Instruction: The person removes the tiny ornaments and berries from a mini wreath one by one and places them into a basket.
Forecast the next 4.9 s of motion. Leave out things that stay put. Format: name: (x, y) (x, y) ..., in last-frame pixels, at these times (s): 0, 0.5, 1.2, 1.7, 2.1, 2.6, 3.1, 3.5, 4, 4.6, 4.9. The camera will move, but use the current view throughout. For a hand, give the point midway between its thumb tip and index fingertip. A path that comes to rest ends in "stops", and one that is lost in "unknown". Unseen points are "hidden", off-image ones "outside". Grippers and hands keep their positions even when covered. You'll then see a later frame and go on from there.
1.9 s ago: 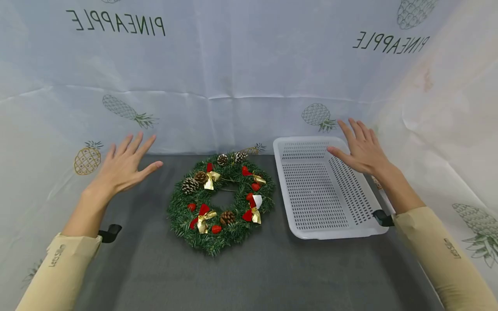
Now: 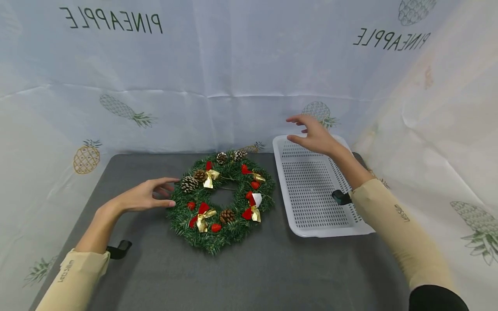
small white-tipped pine cone: (239, 155) (239, 155) (239, 155) (239, 155) (239, 155) (239, 155) (240, 152) (243, 146) (256, 139) (270, 136) (276, 136)
right hand: (289, 128) (268, 134) (252, 138) (242, 142) (239, 149) (234, 156) (235, 153) (239, 147) (254, 140) (269, 136) (275, 137)

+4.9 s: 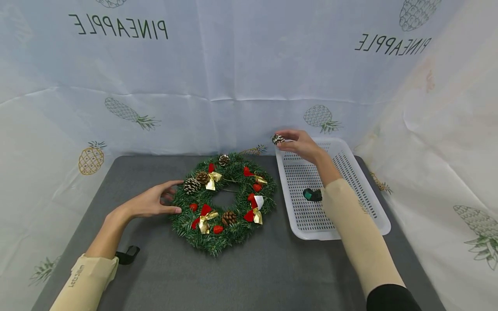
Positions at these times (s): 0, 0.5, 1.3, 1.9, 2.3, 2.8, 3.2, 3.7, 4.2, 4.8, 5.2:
small white-tipped pine cone: (278, 139) (284, 143) (291, 153) (290, 159) (289, 162) stops
right hand: (277, 139) (284, 143) (290, 153) (289, 160) (288, 162) (289, 161) (292, 157) (290, 150) (287, 139) (276, 133) (269, 132)

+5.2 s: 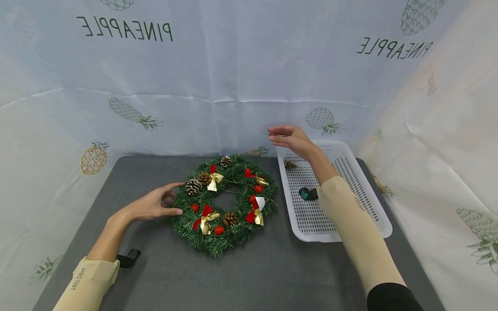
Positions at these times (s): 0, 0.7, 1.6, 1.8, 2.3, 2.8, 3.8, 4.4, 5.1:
small white-tipped pine cone: (226, 161) (226, 161) (226, 161) (226, 161) (226, 161) (226, 161) (226, 164) (225, 160) (231, 152)
right hand: (271, 133) (257, 134) (236, 143) (233, 146) (229, 149) (226, 155) (224, 166) (224, 160) (232, 149)

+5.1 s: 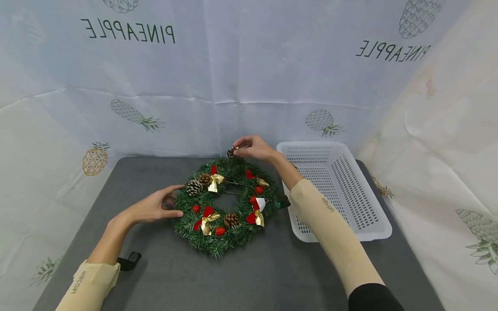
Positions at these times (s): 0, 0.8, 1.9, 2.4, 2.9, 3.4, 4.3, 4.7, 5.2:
small white-tipped pine cone: (232, 153) (240, 153) (251, 147) (261, 146) (276, 144) (290, 146) (300, 152) (303, 157) (303, 162)
right hand: (232, 150) (242, 144) (254, 138) (265, 137) (280, 136) (296, 139) (308, 147) (311, 153) (311, 159)

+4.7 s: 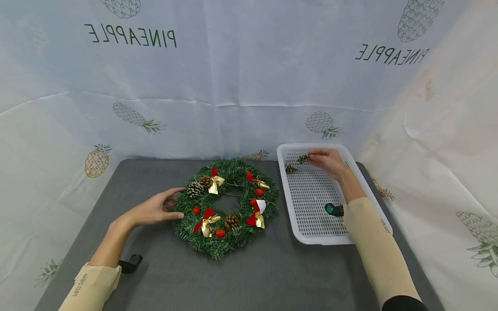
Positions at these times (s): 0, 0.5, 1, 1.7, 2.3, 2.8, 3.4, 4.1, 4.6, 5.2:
right hand: (311, 155) (311, 161) (311, 164) (311, 163) (312, 154) (307, 149) (297, 143) (285, 142) (275, 143) (256, 151)

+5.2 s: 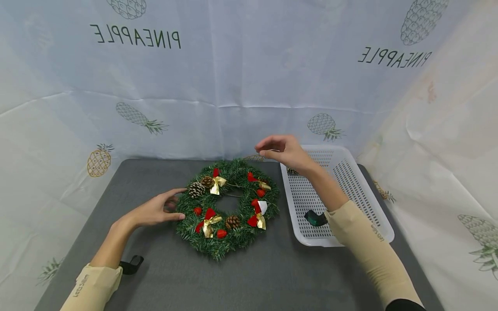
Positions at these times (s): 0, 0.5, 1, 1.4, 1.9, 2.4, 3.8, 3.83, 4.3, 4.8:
brown pine cone: (233, 222) (233, 222) (233, 222) (233, 222) (233, 222) (233, 222) (234, 215) (234, 214) (238, 201) (249, 180)
right hand: (259, 151) (244, 165) (230, 183) (224, 197) (223, 212) (224, 225) (230, 221) (230, 221) (236, 207) (245, 187)

